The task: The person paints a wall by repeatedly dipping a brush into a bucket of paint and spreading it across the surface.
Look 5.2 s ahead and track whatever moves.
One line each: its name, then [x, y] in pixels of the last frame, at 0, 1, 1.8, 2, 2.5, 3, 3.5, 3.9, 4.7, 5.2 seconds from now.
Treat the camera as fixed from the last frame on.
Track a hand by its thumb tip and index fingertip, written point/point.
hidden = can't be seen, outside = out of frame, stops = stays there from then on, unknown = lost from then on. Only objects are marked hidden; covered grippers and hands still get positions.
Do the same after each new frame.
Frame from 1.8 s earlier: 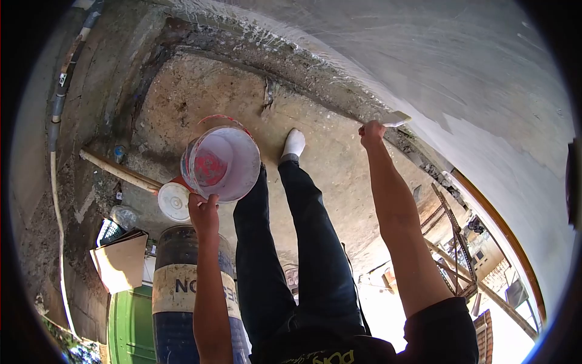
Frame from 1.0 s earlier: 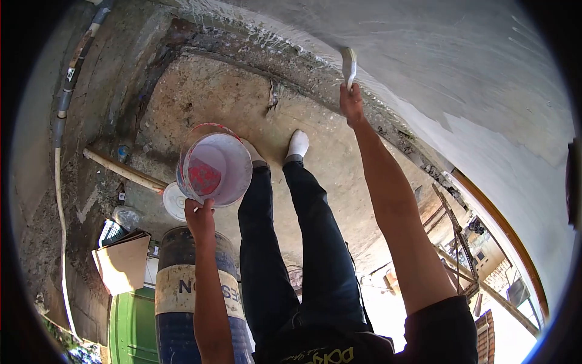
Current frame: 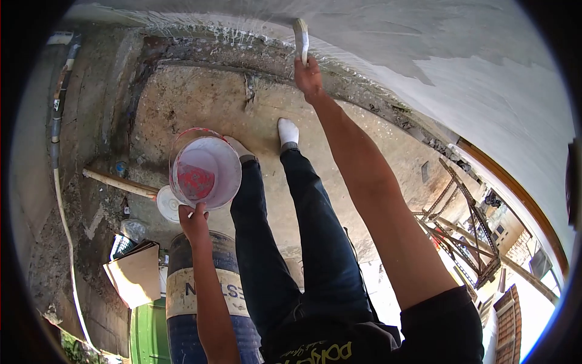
blue and red paint bucket: [206, 173] [297, 162] [333, 158] [329, 158] [330, 156] [340, 170] [320, 172] [324, 169] [345, 164] [330, 159]
white paintbrush: [303, 43] [355, 65] [393, 151] [375, 175] [321, 152] [334, 163] [348, 179] [344, 184] [357, 179] [338, 173]
left hand: [202, 203]/[194, 211] [285, 190]/[272, 195] [318, 176]/[307, 177] [313, 176]/[301, 176] [315, 181]/[304, 178] [327, 193]/[315, 190] [300, 192]/[292, 190] [309, 190]/[295, 186] [336, 181]/[325, 176] [316, 172]/[305, 166]
right hand: [295, 59]/[298, 63] [351, 83]/[350, 83] [400, 171]/[387, 168] [381, 193]/[376, 179] [320, 169]/[324, 150] [336, 182]/[340, 168] [342, 205]/[346, 196] [339, 210]/[343, 199] [357, 200]/[359, 193] [339, 199]/[342, 195]

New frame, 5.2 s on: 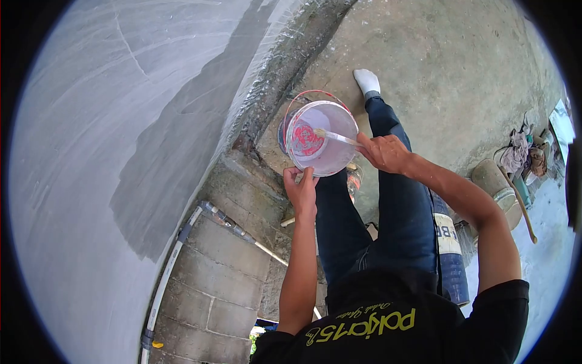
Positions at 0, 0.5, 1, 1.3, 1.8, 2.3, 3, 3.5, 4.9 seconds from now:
blue and red paint bucket: [319, 138] [269, 179] [268, 184] [273, 179] [303, 163] [323, 156] [320, 151] stops
white paintbrush: [336, 137] [286, 180] [277, 186] [283, 173] [278, 94] [253, 85] [252, 93] hidden [253, 89]
left hand: [310, 166]/[301, 170] [265, 203]/[258, 206] [260, 207]/[254, 210] [267, 201]/[262, 203] [302, 188]/[301, 186] [322, 178]/[314, 176] [316, 176]/[310, 176] [314, 175]/[308, 175] [317, 173]/[310, 171]
right hand: [361, 150]/[365, 142] [305, 191]/[308, 181] [299, 196]/[302, 188] [303, 186]/[302, 174] [294, 104]/[296, 97] [267, 85]/[269, 82] [266, 105]/[267, 101] [318, 24]/[322, 19] [272, 94]/[273, 90]

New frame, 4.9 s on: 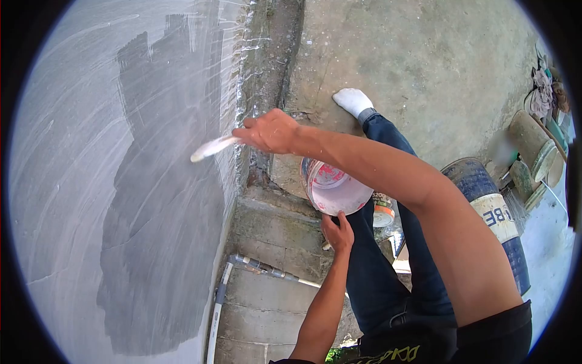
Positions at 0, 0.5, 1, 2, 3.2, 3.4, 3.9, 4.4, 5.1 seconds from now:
blue and red paint bucket: [336, 182] [339, 176] [340, 174] [341, 173] [342, 168] [339, 181] [342, 169] [339, 175] [312, 201]
white paintbrush: [216, 147] [209, 109] [205, 61] hidden [166, 204] [138, 137] [156, 188] [156, 57] [347, 210]
left hand: [340, 211]/[331, 209] [341, 211]/[332, 210] [340, 207]/[331, 207] [341, 208]/[332, 208] [351, 213]/[343, 207] [342, 207]/[333, 208] [351, 214]/[343, 207] [341, 209]/[332, 210] [311, 230]/[308, 235]
right hand: [242, 143]/[243, 135] [241, 4]/outside [230, 58]/[234, 52] outside [200, 210]/[203, 201] [173, 130]/[180, 121] [192, 207]/[192, 193] [194, 44]/[206, 38] [379, 208]/[384, 199]

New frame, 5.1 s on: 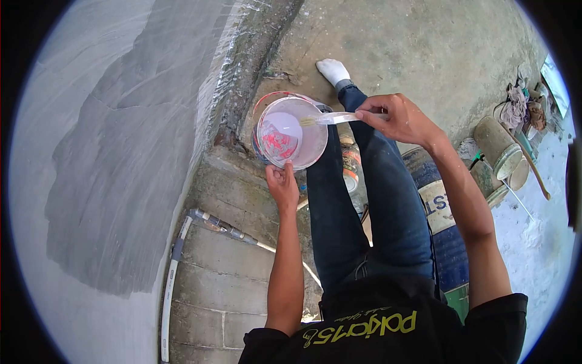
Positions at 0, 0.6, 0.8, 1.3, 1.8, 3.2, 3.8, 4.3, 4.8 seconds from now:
blue and red paint bucket: [290, 133] [260, 159] [255, 162] [255, 164] [249, 164] [325, 72] [376, 36] [347, 24] [342, 49]
white paintbrush: [333, 118] [271, 139] [264, 139] [266, 139] [271, 151] [363, 60] [402, 32] [399, 6] outside
left hand: [287, 161]/[282, 168] [270, 190]/[261, 198] [271, 192]/[262, 201] [270, 193]/[259, 202] [257, 193]/[248, 203] [316, 107]/[304, 117] [362, 58]/[350, 63] [336, 52]/[322, 61] [345, 79]/[336, 84]
right hand: [363, 115]/[365, 114] [288, 146]/[282, 139] [281, 146]/[273, 138] [282, 146]/[275, 139] [294, 158]/[298, 148] [387, 81]/[384, 73] [425, 56]/[424, 51] [431, 36]/[423, 25] outside

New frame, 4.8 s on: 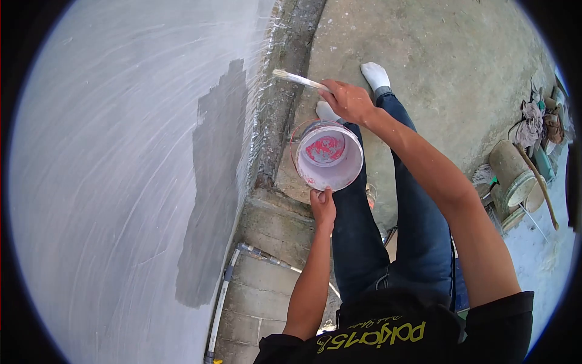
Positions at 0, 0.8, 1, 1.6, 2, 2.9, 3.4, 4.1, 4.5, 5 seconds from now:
blue and red paint bucket: [328, 157] [355, 146] [362, 135] [362, 129] [361, 134] [361, 134] [364, 128] [346, 135] [344, 129] [350, 121]
white paintbrush: [301, 80] [262, 83] [260, 88] [256, 106] hidden hidden [257, 91] [273, 23] [272, 53] outside
left hand: [328, 187]/[324, 186] [359, 171]/[352, 169] [360, 170]/[353, 168] [363, 172]/[353, 167] [359, 169]/[352, 168] [358, 169]/[350, 167] [358, 168]/[350, 167] [353, 162]/[345, 160] [349, 157]/[341, 157] [348, 154]/[340, 154]
right hand: [325, 94]/[325, 87] [283, 80]/[275, 75] [297, 42]/[295, 35] [280, 119]/[274, 112] [305, 20]/[301, 13] [299, 22]/[298, 15] [284, 95]/[277, 89] [286, 39]/[287, 36] [295, 54]/[287, 49] outside

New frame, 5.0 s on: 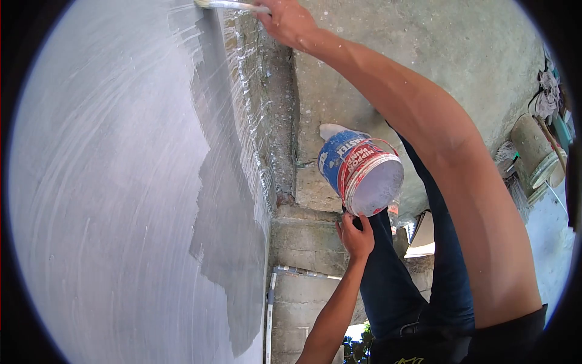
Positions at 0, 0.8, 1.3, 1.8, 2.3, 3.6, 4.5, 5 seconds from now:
white paintbrush: [230, 5] [228, 77] [231, 124] [204, 24] [231, 115] hidden hidden [233, 85]
right hand: [260, 17]/[256, 9] outside [259, 114]/[251, 110] [239, 43]/[239, 35] [256, 106]/[248, 95] [263, 39]/[277, 34] unknown

